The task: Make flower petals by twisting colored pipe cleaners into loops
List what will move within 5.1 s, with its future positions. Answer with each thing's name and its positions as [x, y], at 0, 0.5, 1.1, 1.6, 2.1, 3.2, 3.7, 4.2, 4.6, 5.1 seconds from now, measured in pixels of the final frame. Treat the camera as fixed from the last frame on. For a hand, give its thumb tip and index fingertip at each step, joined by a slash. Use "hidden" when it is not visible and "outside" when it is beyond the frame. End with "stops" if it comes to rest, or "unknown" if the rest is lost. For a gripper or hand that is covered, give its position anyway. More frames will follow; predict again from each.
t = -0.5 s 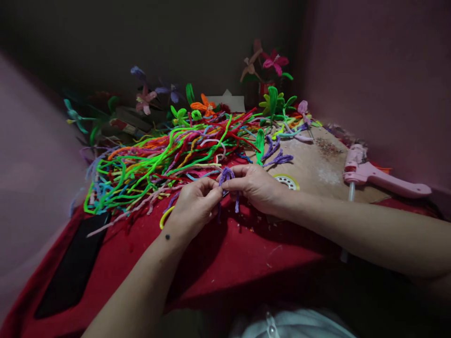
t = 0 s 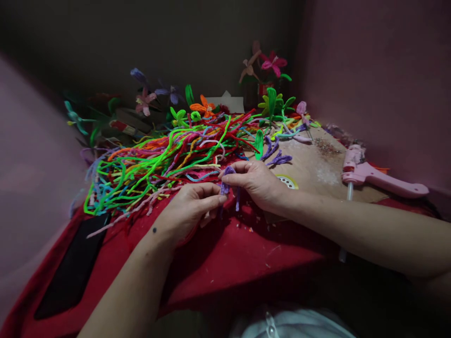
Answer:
short purple pipe cleaner petal: [228, 183] [226, 179] [228, 179] [227, 182] [227, 181] [227, 187] [227, 187] [228, 187] [225, 181] [220, 177]
left hand: [229, 197]/[225, 201] [215, 182]/[210, 186] [227, 192]/[225, 196] [223, 187]/[216, 189] [229, 189]/[224, 192] [226, 202]/[230, 205] [223, 205]/[224, 192] [225, 196]/[220, 194] [223, 188]/[219, 193] [219, 185]/[216, 188]
right hand: [222, 180]/[223, 182] [221, 180]/[220, 180] [222, 181]/[222, 181] [220, 185]/[221, 184] [221, 184]/[222, 186] [221, 182]/[225, 186] [221, 178]/[223, 185] [221, 172]/[225, 186] [218, 185]/[220, 188] [220, 194]/[222, 199]

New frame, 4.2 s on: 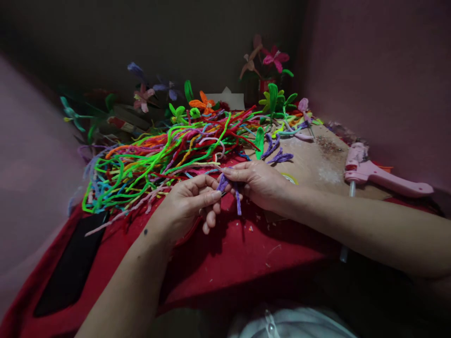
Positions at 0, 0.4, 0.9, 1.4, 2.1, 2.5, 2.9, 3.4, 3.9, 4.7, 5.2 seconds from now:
short purple pipe cleaner petal: [227, 185] [224, 179] [219, 175] [218, 172] [215, 171] [218, 171] [223, 176] [226, 185] [225, 186] [221, 180] [217, 194]
left hand: [224, 194]/[219, 193] [222, 187]/[218, 191] [218, 184]/[215, 187] [218, 186]/[213, 187] [218, 184]/[212, 184] [221, 182]/[218, 181] [223, 185]/[222, 182] [227, 190]/[224, 193] [227, 194]/[219, 198] [222, 193]/[217, 194] [218, 187]/[219, 181]
right hand: [221, 170]/[224, 184] [217, 183]/[219, 186] [219, 193]/[221, 197] [217, 177]/[228, 178] [215, 180]/[220, 190] [217, 179]/[224, 193] [219, 171]/[219, 177] [219, 174]/[220, 180] [220, 174]/[222, 177] [217, 178]/[226, 190] [212, 194]/[224, 204]

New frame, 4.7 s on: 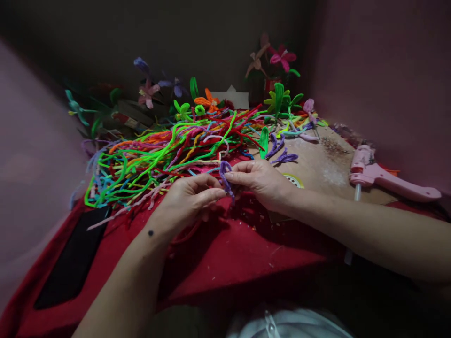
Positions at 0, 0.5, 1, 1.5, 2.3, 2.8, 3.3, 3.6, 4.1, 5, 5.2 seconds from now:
short purple pipe cleaner petal: [226, 178] [222, 192] [221, 199] [220, 201] [222, 198] [224, 194] [223, 191] [221, 192] [220, 189] [229, 167] [230, 167]
left hand: [226, 191]/[222, 192] [223, 185]/[224, 179] [220, 186]/[218, 194] [220, 190]/[215, 200] [224, 185]/[220, 192] [219, 183]/[218, 190] [224, 180]/[222, 187] [221, 181]/[217, 190] [218, 178]/[219, 179] [238, 188]/[231, 185] [238, 185]/[233, 191]
right hand: [223, 176]/[231, 188] [218, 192]/[229, 202] [218, 203]/[227, 208] [216, 206]/[225, 212] [218, 207]/[229, 208] [219, 203]/[230, 206] [219, 202]/[230, 204] [217, 204]/[230, 205] [219, 202]/[230, 204] [224, 174]/[227, 176] [226, 173]/[225, 178]

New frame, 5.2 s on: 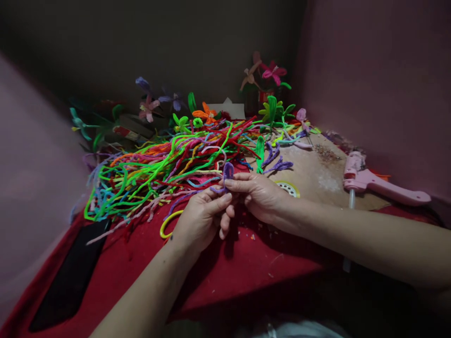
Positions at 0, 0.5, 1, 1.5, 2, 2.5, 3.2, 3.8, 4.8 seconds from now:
short purple pipe cleaner petal: [228, 178] [229, 181] [224, 186] [221, 200] [221, 201] [220, 204] [224, 203] [223, 199] [223, 198]
left hand: [236, 196]/[231, 201] [234, 198]/[231, 202] [207, 182]/[207, 176] [219, 199]/[219, 198] [220, 188]/[211, 196] [221, 196]/[220, 201] [223, 195]/[220, 206] [222, 190]/[214, 203] [223, 197]/[218, 199]
right hand: [223, 184]/[223, 189] [225, 185]/[232, 185] [219, 191]/[233, 194] [217, 210]/[229, 213] [220, 210]/[231, 216] [218, 213]/[226, 217] [217, 210]/[231, 214] [218, 204]/[232, 208] [218, 204]/[230, 206]

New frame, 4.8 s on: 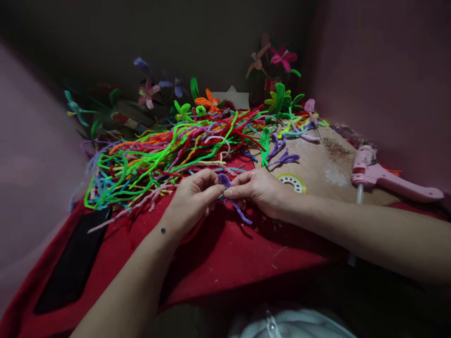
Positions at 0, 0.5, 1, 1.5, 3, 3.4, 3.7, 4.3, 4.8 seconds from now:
short purple pipe cleaner petal: [227, 189] [230, 191] [226, 188] [226, 187] [237, 167] [237, 169] [237, 168] [235, 172] [235, 173]
left hand: [227, 188]/[222, 190] [230, 186]/[235, 189] [225, 185]/[228, 172] [228, 188]/[227, 179] [240, 182]/[237, 188] [242, 190]/[240, 197] [237, 184]/[233, 191] [230, 181]/[228, 177] [225, 179]/[228, 180]
right hand: [222, 195]/[234, 197] [229, 197]/[237, 199] [225, 199]/[227, 199] [224, 195]/[231, 198] [229, 167]/[239, 170] [228, 170]/[239, 178] [233, 171]/[239, 173] [229, 180]/[233, 186] [230, 180]/[235, 186]

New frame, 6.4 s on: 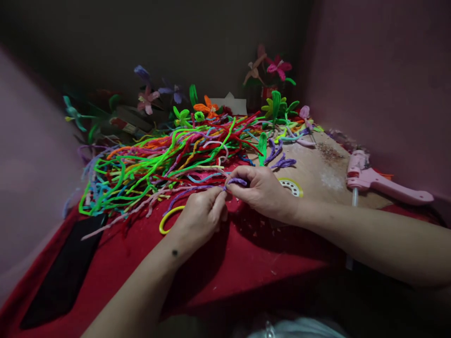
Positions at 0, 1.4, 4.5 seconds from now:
short purple pipe cleaner petal: [235, 183] [275, 158] [275, 158]
left hand: [227, 195]/[226, 214] [270, 145]/[266, 152] [190, 204]/[197, 201]
right hand: [230, 186]/[228, 190] [225, 230]/[256, 231] [230, 215]/[238, 216]

